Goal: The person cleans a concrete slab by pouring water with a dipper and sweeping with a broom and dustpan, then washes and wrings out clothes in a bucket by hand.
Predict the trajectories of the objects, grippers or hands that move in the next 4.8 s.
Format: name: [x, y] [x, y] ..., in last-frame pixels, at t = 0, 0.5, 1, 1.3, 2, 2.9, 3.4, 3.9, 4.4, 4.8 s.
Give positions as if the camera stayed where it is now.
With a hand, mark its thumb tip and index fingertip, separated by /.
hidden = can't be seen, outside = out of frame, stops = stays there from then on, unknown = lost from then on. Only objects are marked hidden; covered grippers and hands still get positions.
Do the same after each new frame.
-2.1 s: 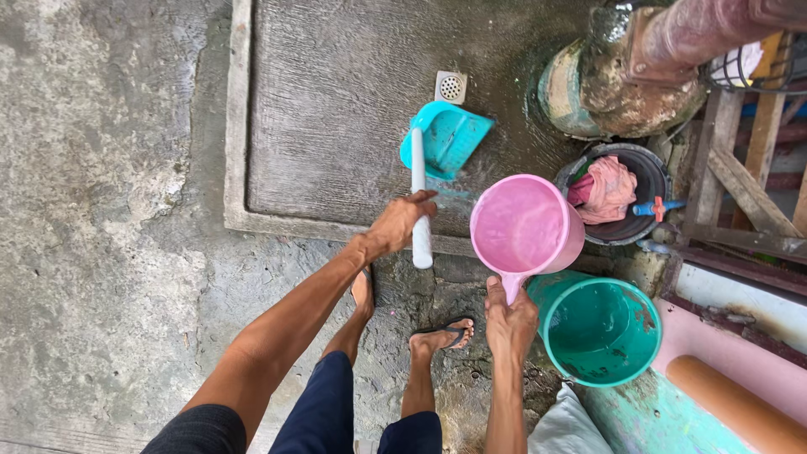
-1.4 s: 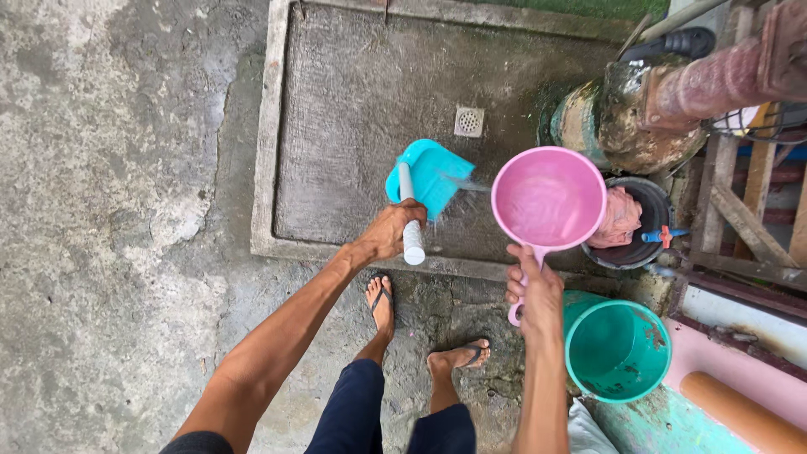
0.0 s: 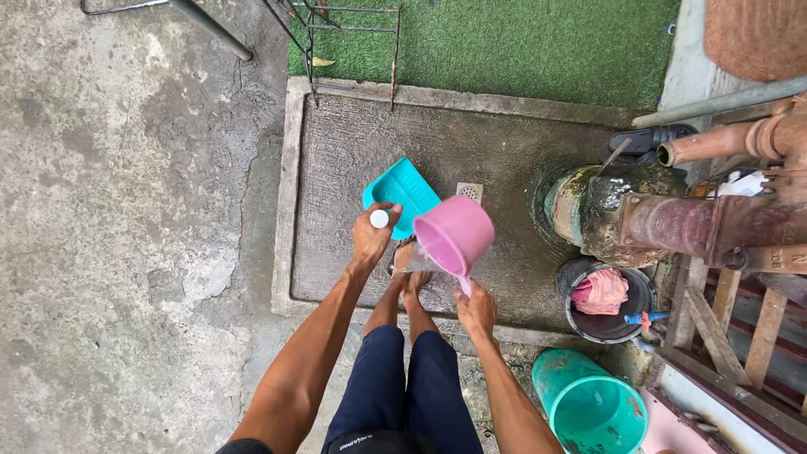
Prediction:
pink plastic water dipper: [454, 235] [476, 210] [542, 270] [537, 301] [558, 325] [509, 333] [461, 314] [393, 296] [303, 215] [348, 142]
turquoise dustpan with long white handle: [402, 195] [418, 173] [420, 191] [437, 180] [523, 233] [525, 285] stops
left hand: [399, 209]/[392, 211] [426, 195]/[420, 191] [434, 243]/[437, 226] [451, 272]/[462, 252] [487, 261]/[473, 232] [480, 292]/[475, 295] [423, 291]/[423, 287] [330, 327]/[319, 297] [291, 236]/[245, 214] [340, 180]/[304, 137]
right hand: [461, 294]/[463, 286] [460, 276]/[467, 264] [504, 321]/[546, 318] [509, 339]/[513, 345] [553, 335]/[552, 339] [530, 380]/[526, 380] [456, 368]/[460, 360] [392, 338]/[379, 350] [343, 226]/[343, 227] [351, 164]/[341, 164]

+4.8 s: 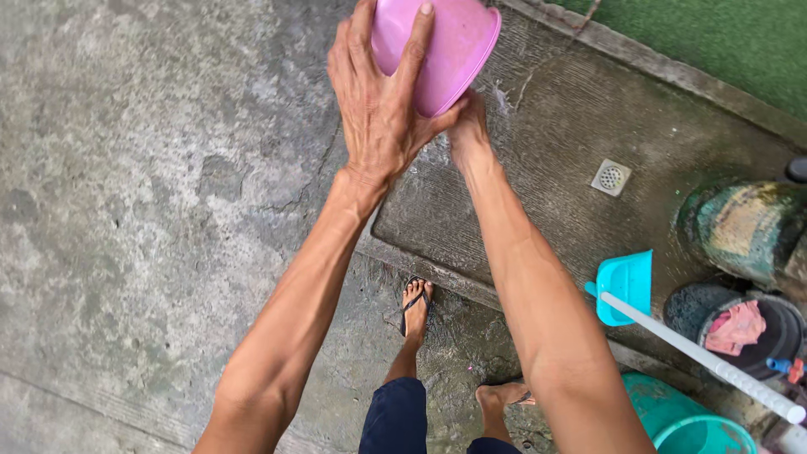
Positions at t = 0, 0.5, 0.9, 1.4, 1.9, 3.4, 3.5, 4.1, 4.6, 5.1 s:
pink plastic water dipper: [435, 48] [451, 199] [589, 318] [708, 359] [711, 344] [711, 344] [711, 344] [711, 344] [673, 345] [667, 327]
brown stick broom: outside outside outside outside outside [507, 449] [501, 430] [452, 229] [475, 179] [474, 203]
left hand: [458, 112]/[425, 8] [466, 220]/[421, 182] [520, 375]/[510, 348] outside outside outside outside/[540, 446] [480, 358]/[469, 320] [545, 302]/[514, 287] [551, 302]/[530, 296]
right hand: [453, 84]/[434, 82] [475, 257]/[462, 271] [588, 366]/[577, 368] [708, 439]/[696, 432] outside outside outside [512, 424]/[496, 394] [669, 356]/[649, 353] [647, 354]/[652, 361]

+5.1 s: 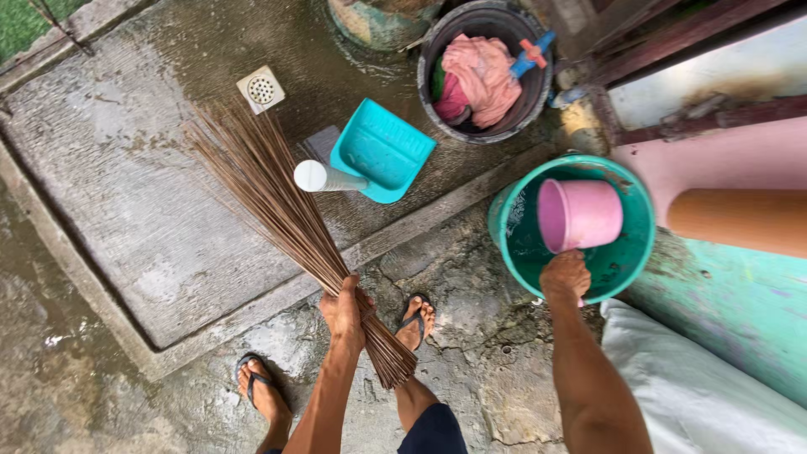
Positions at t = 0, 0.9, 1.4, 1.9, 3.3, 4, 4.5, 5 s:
pink plastic water dipper: [580, 216] [431, 371] [198, 313] [119, 240] outside outside outside outside
brown stick broom: [300, 233] outside outside outside outside outside outside outside
left hand: [358, 277]/[350, 282] [209, 311]/[242, 301] [109, 343]/[168, 350] outside outside outside outside outside
right hand: [560, 255]/[572, 259] outside outside [51, 324]/[78, 312] outside/[47, 266] [10, 336]/[81, 321] [52, 263]/[103, 282] [65, 243]/[99, 265]

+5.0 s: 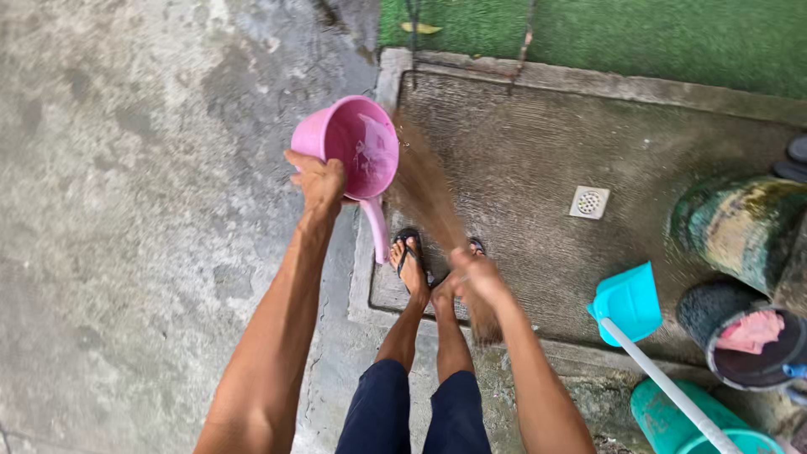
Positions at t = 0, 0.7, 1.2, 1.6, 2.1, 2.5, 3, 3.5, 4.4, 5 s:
pink plastic water dipper: [347, 149] [342, 106] [346, 66] [385, 70] [416, 54] [467, 13] outside [555, 48] [595, 177] [535, 137]
brown stick broom: [441, 224] [422, 229] [432, 203] [523, 201] [556, 200] [515, 192] [485, 188] [538, 254] [426, 230] [476, 241]
left hand: [335, 166]/[285, 159] [335, 105]/[276, 77] [343, 62]/outside [378, 70]/[410, 3] [425, 31]/outside outside outside [543, 11]/outside [625, 149]/[652, 159] [546, 95]/[567, 82]
right hand: [456, 251]/[454, 268] [401, 279]/[410, 281] [403, 259]/[413, 255] [506, 243]/[501, 249] [550, 246]/[544, 248] [513, 244]/[518, 231] [474, 248]/[467, 250] [498, 267]/[491, 261] [350, 199]/[359, 207] [428, 204]/[429, 221]

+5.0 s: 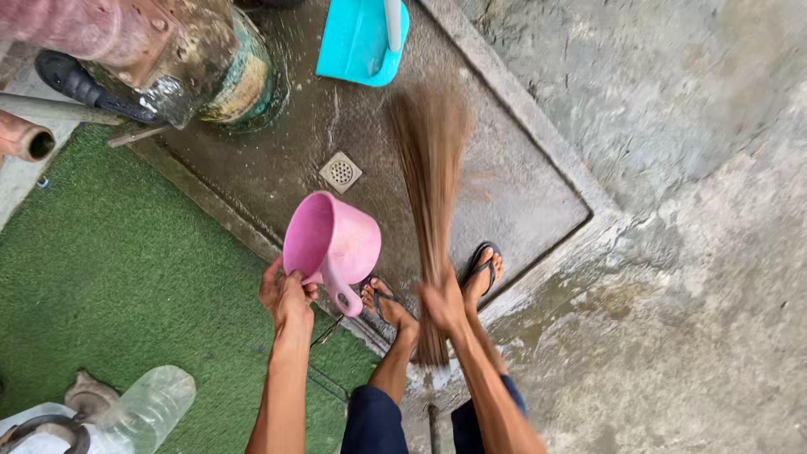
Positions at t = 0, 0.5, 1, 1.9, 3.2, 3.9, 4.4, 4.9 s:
pink plastic water dipper: [332, 242] [274, 256] [248, 341] [202, 416] [261, 367] [458, 216] outside outside
brown stick broom: [431, 208] [321, 219] [324, 285] [291, 269] [409, 231] [575, 156] outside outside
left hand: [305, 273]/[291, 259] [257, 296]/[237, 285] [237, 380]/[221, 373] [199, 453]/[186, 444] [247, 402]/[225, 397] [423, 249]/[415, 238] outside outside
right hand: [421, 286]/[439, 259] [343, 299]/[356, 268] [317, 317]/[325, 322] [315, 312]/[317, 276] [446, 259]/[451, 259] [581, 210]/[577, 206] [552, 39]/[542, 45] outside

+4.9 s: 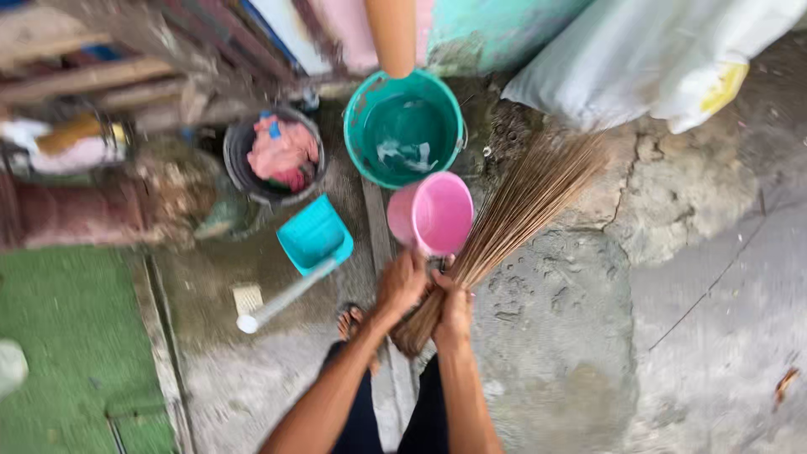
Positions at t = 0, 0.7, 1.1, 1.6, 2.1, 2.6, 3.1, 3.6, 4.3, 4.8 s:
pink plastic water dipper: [431, 216] [405, 135] [406, 129] [359, 282] [345, 240] [369, 283] [354, 282] [341, 232] [266, 322] [192, 417]
turquoise dustpan with long white handle: [315, 236] [315, 236] [315, 236] [315, 236] [315, 236] [315, 236] [315, 236] [315, 236] [329, 252] [275, 325]
brown stick broom: [502, 230] [470, 229] [468, 248] [450, 309] [435, 322] [470, 316] [456, 302] [459, 303] [453, 308] [433, 289]
left hand: [425, 252]/[427, 260] [412, 171]/[395, 158] [392, 171]/[393, 174] [372, 330]/[375, 332] [343, 235]/[351, 241] [370, 305]/[381, 321] [376, 265]/[384, 274] [372, 223]/[385, 235] [303, 280]/[314, 288] [251, 387]/[246, 386]
right hand: [438, 281]/[440, 268] [433, 258]/[436, 262] [437, 277]/[439, 281] [426, 353]/[424, 360] [421, 363]/[419, 375] [493, 385]/[502, 388] [492, 373]/[509, 358] [490, 383]/[505, 371] [508, 387]/[520, 367] [494, 351]/[494, 318]

